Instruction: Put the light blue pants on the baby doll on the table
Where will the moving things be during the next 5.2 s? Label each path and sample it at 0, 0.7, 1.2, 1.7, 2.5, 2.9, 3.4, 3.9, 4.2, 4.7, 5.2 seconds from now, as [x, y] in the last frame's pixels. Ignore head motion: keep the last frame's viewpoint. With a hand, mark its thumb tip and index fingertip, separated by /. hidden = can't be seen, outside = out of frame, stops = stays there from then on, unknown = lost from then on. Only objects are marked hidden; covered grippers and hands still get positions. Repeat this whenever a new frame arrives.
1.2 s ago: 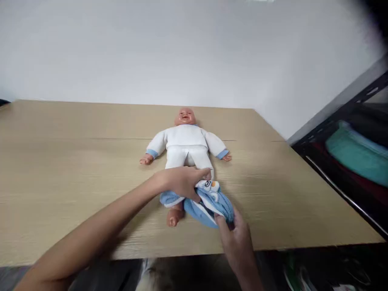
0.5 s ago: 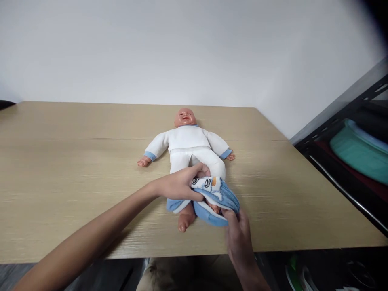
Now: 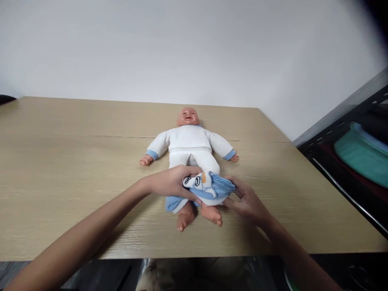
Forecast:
light blue pants: [203, 190] [196, 183] [190, 177] [189, 177] [187, 173] [189, 173] [191, 171] [188, 172] [189, 174] [188, 173] [188, 176]
baby doll: [192, 159] [192, 159] [192, 159] [192, 159] [188, 162] [189, 162] [190, 163] [189, 163] [189, 164] stops
left hand: [203, 207]/[203, 189] [196, 194]/[196, 186] [189, 165]/[179, 162] [172, 165]/[174, 161] [175, 143]/[171, 148] [171, 153]/[167, 155] [170, 151]/[173, 147] [174, 142]/[172, 146] [168, 153]/[167, 154] [166, 152]/[169, 153] [165, 153]/[169, 150]
right hand: [217, 197]/[216, 188] [216, 171]/[213, 172] [209, 159]/[207, 161] [208, 157]/[203, 157] [198, 149]/[199, 148] [206, 154]/[206, 157] [210, 145]/[204, 145] [204, 146]/[205, 147] [211, 155]/[212, 157] [210, 157]/[209, 156] [211, 156]/[210, 152]

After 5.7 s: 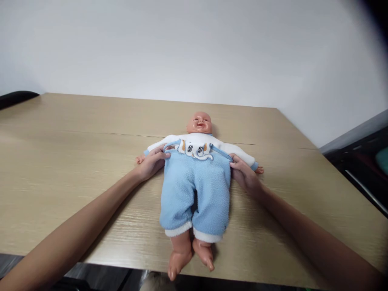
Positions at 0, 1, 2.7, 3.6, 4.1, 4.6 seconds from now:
light blue pants: [196, 187] [200, 181] [201, 182] [206, 181] stops
baby doll: [198, 175] [200, 171] [201, 172] [204, 170] stops
left hand: [173, 156]/[177, 152] [179, 154]/[180, 150] [180, 169]/[183, 161] [183, 166]/[180, 170] [182, 164]/[180, 163] [173, 149]/[176, 151]
right hand: [228, 163]/[226, 162] [225, 160]/[221, 166] [224, 158]/[222, 162] [228, 156]/[224, 160] stops

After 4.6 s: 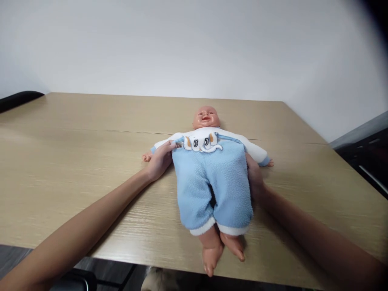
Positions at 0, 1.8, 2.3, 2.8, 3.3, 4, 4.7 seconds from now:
light blue pants: [212, 178] [207, 181] [206, 181] [206, 182] [206, 183] [207, 183] [207, 178]
left hand: [177, 143]/[180, 146] [181, 139]/[180, 140] [180, 143]/[180, 144] [169, 140]/[171, 140] [172, 131]/[172, 139] [185, 130]/[181, 134] [196, 125]/[191, 128]

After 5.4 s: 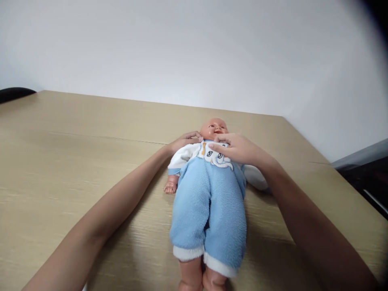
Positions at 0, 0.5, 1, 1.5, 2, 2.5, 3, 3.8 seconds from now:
left hand: [205, 141]/[200, 141] [202, 139]/[196, 140] [179, 159]/[188, 145] [178, 176]/[183, 170] [184, 167]/[185, 160] [211, 151]/[213, 142] [240, 156]/[237, 154] [249, 169]/[256, 164]
right hand: [209, 145]/[217, 153] [211, 152]/[219, 156] [211, 152]/[218, 156] [209, 154]/[217, 155] [210, 154]/[215, 155] [237, 166]/[238, 155] [266, 184]/[272, 172] [244, 169]/[240, 157]

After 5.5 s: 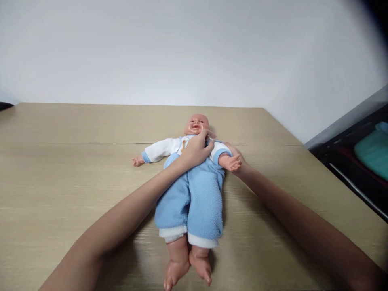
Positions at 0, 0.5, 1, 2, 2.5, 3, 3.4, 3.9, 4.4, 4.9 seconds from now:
left hand: [212, 141]/[214, 138] [209, 139]/[210, 133] [207, 139]/[210, 135] [207, 138]/[208, 136] [208, 139]/[209, 136] [224, 150]/[220, 152] [228, 163]/[220, 163] [224, 158]/[226, 156] [220, 152]/[225, 148] [226, 155]/[227, 146]

